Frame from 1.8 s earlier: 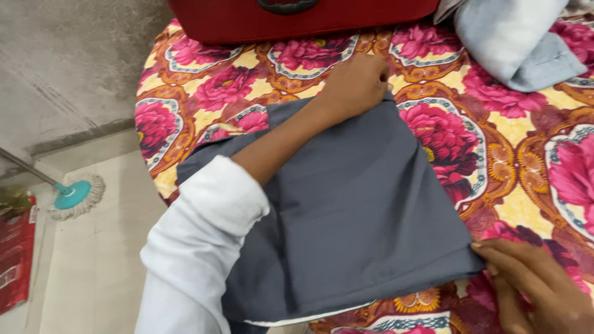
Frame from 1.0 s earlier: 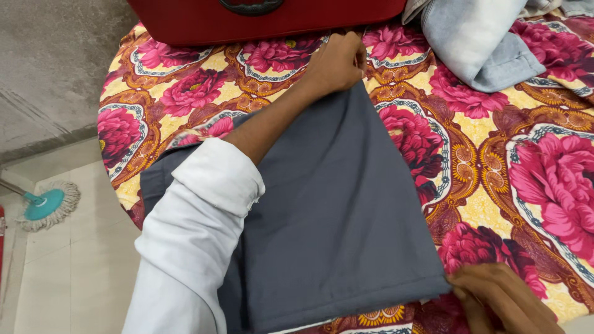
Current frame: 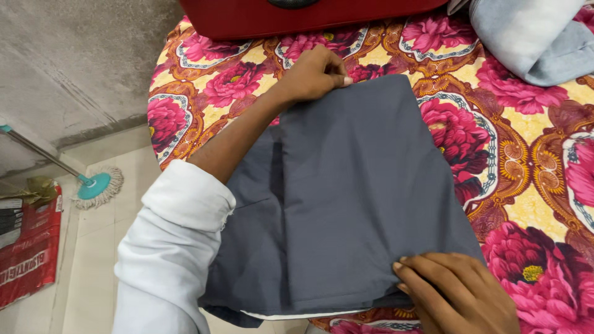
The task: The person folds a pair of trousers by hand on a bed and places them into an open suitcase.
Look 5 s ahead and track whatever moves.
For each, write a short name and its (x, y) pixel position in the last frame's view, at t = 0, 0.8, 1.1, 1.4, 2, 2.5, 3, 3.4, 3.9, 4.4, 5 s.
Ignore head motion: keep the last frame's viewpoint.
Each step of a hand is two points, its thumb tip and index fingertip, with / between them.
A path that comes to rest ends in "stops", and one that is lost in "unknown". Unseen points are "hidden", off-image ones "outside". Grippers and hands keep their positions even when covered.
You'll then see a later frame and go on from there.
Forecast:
dark gray trousers: (342, 204) (338, 200) (329, 203) (301, 192) (279, 209) (282, 200) (295, 207) (289, 217) (284, 213) (283, 219) (282, 218)
left hand: (351, 81)/(345, 81) (320, 110)/(306, 107) (322, 104)/(307, 82) (288, 42)/(287, 26) (197, 127)/(192, 127) (290, 79)/(286, 69) (339, 86)/(340, 77) (345, 93)/(342, 82) (374, 147)/(376, 117) (349, 146)/(354, 109) (369, 134)/(371, 127)
right hand: (405, 280)/(403, 263) (342, 299)/(329, 266) (343, 290)/(331, 263) (327, 303)/(314, 285) outside/(200, 304) (407, 267)/(399, 246) (401, 287)/(399, 248) (403, 309)/(398, 288) (377, 277)/(372, 226) (341, 314)/(337, 253) (341, 320)/(348, 257)

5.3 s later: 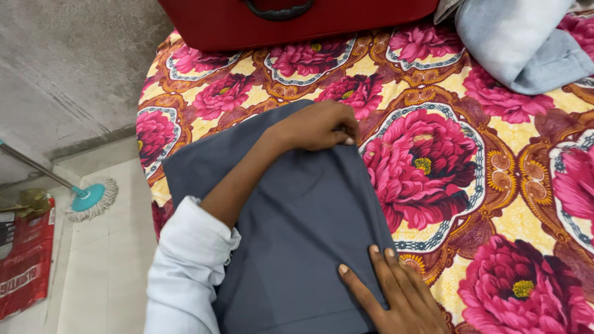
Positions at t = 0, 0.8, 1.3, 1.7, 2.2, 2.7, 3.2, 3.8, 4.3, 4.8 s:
dark gray trousers: (278, 227) (291, 228) (297, 232) (293, 230) (284, 236) (273, 238) (272, 234) (273, 240) (274, 243) (359, 127)
left hand: (349, 144)/(353, 140) (336, 114)/(332, 109) (329, 109)/(328, 102) (322, 97)/(315, 94) (293, 124)/(283, 106) (225, 175)/(212, 140) (180, 210)/(162, 196) (207, 267)/(174, 227) (189, 246)/(157, 190) (229, 108)/(184, 47)
right hand: (369, 300)/(350, 265) (391, 260)/(396, 239) (408, 268)/(407, 251) (383, 327)/(384, 287) (384, 320)/(383, 289) (344, 286)/(319, 226) (368, 210)/(378, 169) (357, 201)/(358, 160) (381, 181)/(373, 146) (462, 76)/(461, 43)

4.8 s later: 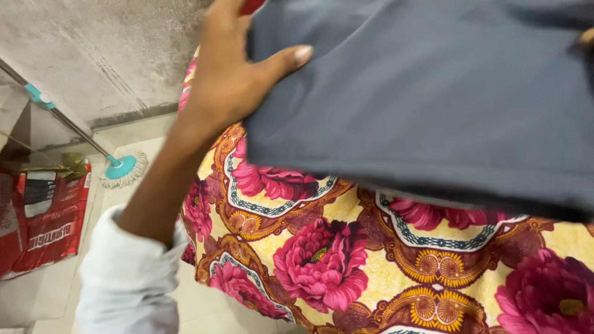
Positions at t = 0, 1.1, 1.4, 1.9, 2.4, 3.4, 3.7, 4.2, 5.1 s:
dark gray trousers: (436, 79) (464, 149) (463, 150) (505, 61) (505, 125) (462, 142) stops
left hand: (304, 57)/outside (324, 167)/(358, 137) (330, 206)/(390, 180) (364, 66)/(376, 38) (385, 18)/(384, 20) (368, 54)/(364, 49) (361, 56)/(365, 53) (361, 62)/(361, 56) (400, 75)/(409, 65)
right hand: (533, 54)/(539, 19) (593, 166)/(565, 136) outside/(554, 148) (587, 102)/(588, 59) (566, 79)/(587, 57) (492, 56)/(497, 46) (496, 52)/(507, 39) (494, 55)/(501, 50) (493, 61)/(500, 56)

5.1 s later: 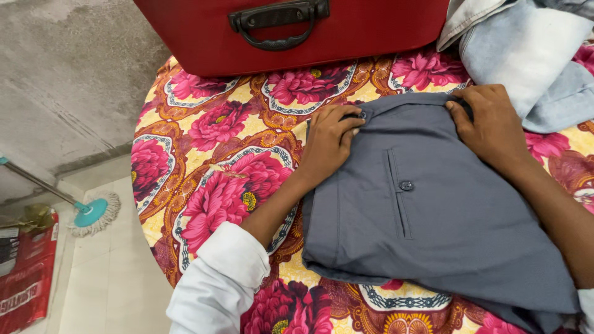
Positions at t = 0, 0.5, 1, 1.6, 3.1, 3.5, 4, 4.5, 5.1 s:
dark gray trousers: (429, 199) (429, 201) (425, 202) (425, 203) (434, 214) (448, 209) (439, 193) (445, 196) (440, 195)
left hand: (354, 131)/(361, 121) (353, 136)/(363, 111) (354, 134)/(364, 113) (355, 133)/(369, 108) (400, 290)/(405, 218) (425, 170)/(428, 151) (511, 83)/(490, 67) (510, 63)/(504, 54) (501, 81)/(492, 70)
right hand: (449, 107)/(456, 100) (449, 107)/(456, 101) (452, 104)/(457, 96) (455, 104)/(460, 94) (461, 270)/(455, 207) outside outside outside (569, 307)/outside

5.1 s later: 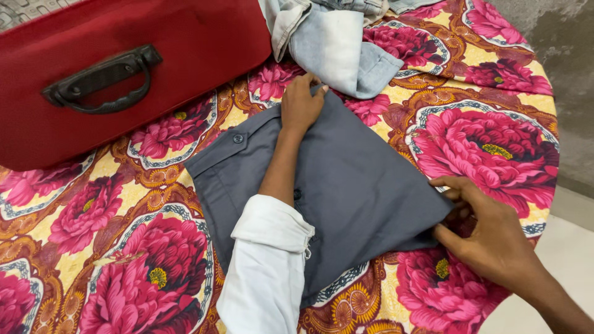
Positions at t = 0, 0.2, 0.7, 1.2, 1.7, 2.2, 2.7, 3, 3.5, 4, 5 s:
dark gray trousers: (325, 190) (324, 189) (323, 190) (322, 190) (315, 194) (311, 199) (300, 201) (301, 205) (309, 196) (312, 184) (315, 182)
left hand: (325, 88)/(315, 82) (325, 88)/(316, 83) (324, 89)/(315, 84) (322, 91)/(315, 84) (323, 103)/(322, 84) (283, 312)/(274, 281) (227, 319)/(225, 303) outside/(246, 328) (230, 161)/(219, 139) (210, 153)/(187, 152) (213, 181)/(178, 133)
right hand: (435, 228)/(438, 182) (453, 220)/(447, 186) (445, 221)/(435, 185) (451, 224)/(434, 204) (440, 236)/(427, 216) (432, 229)/(424, 219) (434, 232)/(419, 224) (433, 242)/(413, 233) (315, 136)/(298, 112) (311, 118)/(326, 97) (346, 141)/(344, 107)

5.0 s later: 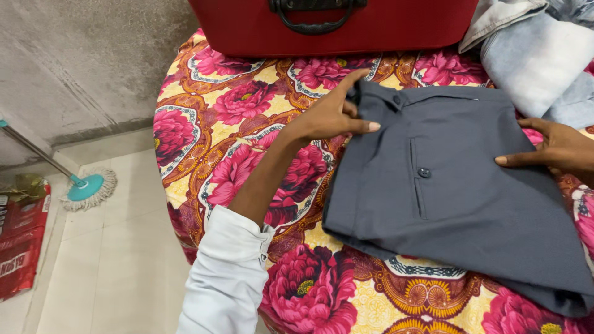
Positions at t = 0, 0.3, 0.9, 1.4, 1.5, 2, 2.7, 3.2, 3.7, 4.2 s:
dark gray trousers: (450, 186) (456, 187) (455, 187) (450, 186) (449, 185) (450, 175) (483, 29) outside outside outside
left hand: (371, 131)/(362, 73) (372, 131)/(378, 76) (383, 123)/(359, 92) (366, 108)/(369, 110) (365, 96)/(368, 111) (375, 127)/(363, 80) outside outside outside outside
right hand: (503, 165)/(521, 130) (504, 167)/(523, 133) (502, 165)/(516, 131) (496, 167)/(514, 133) (496, 166)/(512, 134) (505, 157)/(513, 116) (562, 49)/(550, 1) outside outside outside

